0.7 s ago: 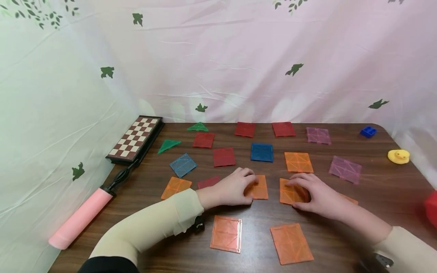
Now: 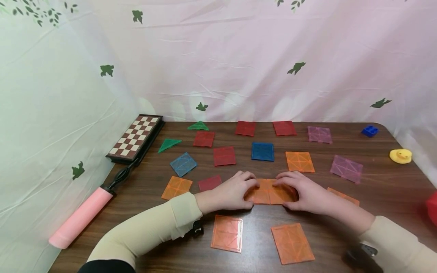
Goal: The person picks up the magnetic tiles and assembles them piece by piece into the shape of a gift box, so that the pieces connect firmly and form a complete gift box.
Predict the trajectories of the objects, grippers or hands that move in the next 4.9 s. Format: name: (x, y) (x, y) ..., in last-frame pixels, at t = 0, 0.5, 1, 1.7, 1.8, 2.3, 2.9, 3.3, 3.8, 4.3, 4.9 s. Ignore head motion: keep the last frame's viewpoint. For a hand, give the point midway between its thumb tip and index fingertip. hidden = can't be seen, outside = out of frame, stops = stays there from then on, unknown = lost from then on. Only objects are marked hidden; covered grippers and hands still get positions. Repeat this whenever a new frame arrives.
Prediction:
dark blue square magnetic tile: (263, 152) (263, 152) (260, 151) (270, 162) (271, 165) (273, 168) (273, 167) (273, 167) (270, 167) stops
red square magnetic tile: (225, 156) (225, 156) (225, 156) (225, 156) (225, 156) (225, 156) (225, 156) (228, 156) (242, 162) (248, 166) (246, 161)
left hand: (260, 196) (261, 197) (261, 198) (262, 196) (262, 196) (261, 196) (233, 157) (233, 158) (243, 162) (250, 165) (262, 184)
right hand: (282, 197) (278, 171) (261, 156) (272, 169) (273, 172) (276, 174) (276, 191) (276, 191) (273, 190) (271, 188) (284, 166)

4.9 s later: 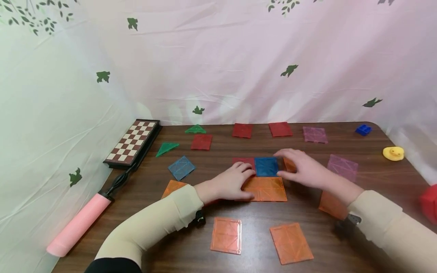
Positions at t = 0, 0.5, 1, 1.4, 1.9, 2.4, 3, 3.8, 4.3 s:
orange square magnetic tile: (333, 206) (333, 206) (333, 206) (333, 206) (333, 206) (326, 200) (300, 192) (293, 187) (293, 187)
red square magnetic tile: (212, 202) (212, 202) (212, 202) (212, 202) (212, 202) (212, 202) (212, 202) (212, 202) (209, 192)
left hand: (259, 185) (262, 190) (262, 189) (262, 189) (262, 189) (262, 189) (262, 190) (237, 177) (218, 194)
right hand: (281, 166) (297, 167) (292, 168) (292, 167) (325, 192) (327, 207) (299, 198) (286, 187) unknown

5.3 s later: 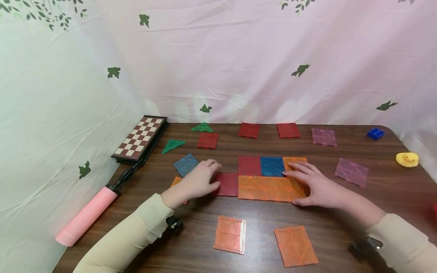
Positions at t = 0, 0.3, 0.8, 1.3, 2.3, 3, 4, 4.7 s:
light blue square magnetic tile: (186, 165) (191, 163) (209, 162) (229, 163) stops
red square magnetic tile: (288, 130) (288, 130) (288, 130) (288, 130) (286, 130) (272, 140) (271, 148) (271, 148)
red square magnetic tile: (249, 130) (249, 130) (249, 130) (249, 130) (249, 130) (249, 130) (249, 130) (246, 139)
left hand: (223, 176) (194, 164) (210, 165) (232, 165) (245, 187) unknown

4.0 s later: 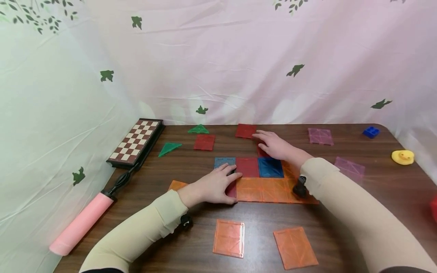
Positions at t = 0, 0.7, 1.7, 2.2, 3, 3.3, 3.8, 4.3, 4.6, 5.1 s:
red square magnetic tile: (246, 131) (243, 140) (248, 149) stops
orange square magnetic tile: (296, 247) (296, 247) (296, 247) (296, 247) (287, 232) (282, 220) stops
orange square magnetic tile: (229, 238) (229, 238) (229, 238) (229, 238) (229, 238) (229, 238) (229, 238) (232, 240) (239, 233) (254, 218)
right hand: (260, 140) (257, 148) (279, 179) (298, 222) (287, 239) (282, 226) (287, 194) (290, 185) stops

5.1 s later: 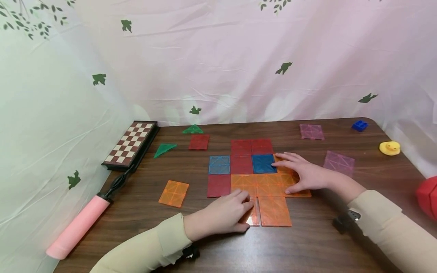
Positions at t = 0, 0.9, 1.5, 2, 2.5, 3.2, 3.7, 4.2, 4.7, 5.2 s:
orange square magnetic tile: (284, 164) (284, 164) (286, 158) (281, 156) stops
red square magnetic tile: (219, 185) (219, 185) (219, 185) (219, 185) (219, 185) (219, 185) (218, 181) (223, 179) (228, 174) (228, 173)
light blue square magnetic tile: (219, 165) (219, 165) (219, 165) (219, 165) (219, 165) (219, 165) (219, 161) (224, 158) (228, 153) (228, 153)
orange square magnetic tile: (274, 211) (274, 211) (274, 210) (275, 199) (274, 193) stops
orange square magnetic tile: (249, 213) (255, 215) (253, 212) (250, 199) (247, 196) (244, 192) stops
left hand: (256, 217) (267, 212) (267, 211) (272, 197) (272, 193) (210, 166) (210, 166) (223, 166) (232, 170) (233, 178)
right hand: (283, 180) (304, 171) (303, 160) (293, 157) (288, 159) (286, 158) (287, 158) (286, 158) (286, 157) (282, 144)

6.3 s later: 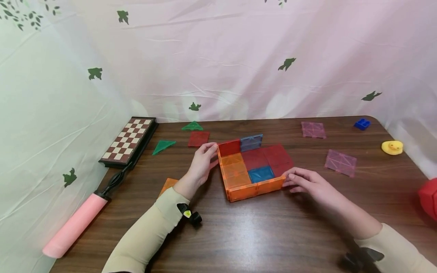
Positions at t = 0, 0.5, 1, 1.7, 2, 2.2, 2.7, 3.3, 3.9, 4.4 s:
orange square magnetic tile: (271, 184) (271, 185) (264, 190) (268, 192) stops
red square magnetic tile: (283, 168) (286, 174) (289, 184) (290, 182) (288, 177) (285, 177) (281, 174) stops
red square magnetic tile: (274, 152) (275, 155) (281, 161) (281, 159) (279, 156) (277, 155) (273, 155) stops
purple square magnetic tile: (313, 130) (313, 130) (313, 130) (313, 130) (313, 130) (313, 130) (313, 130) (309, 127) (298, 121) (245, 136)
left hand: (220, 145) (219, 165) (224, 163) (225, 165) stops
right hand: (291, 176) (301, 152) (306, 165) (301, 163) (293, 156) (288, 156) (290, 145) (314, 126) (301, 121) (247, 136)

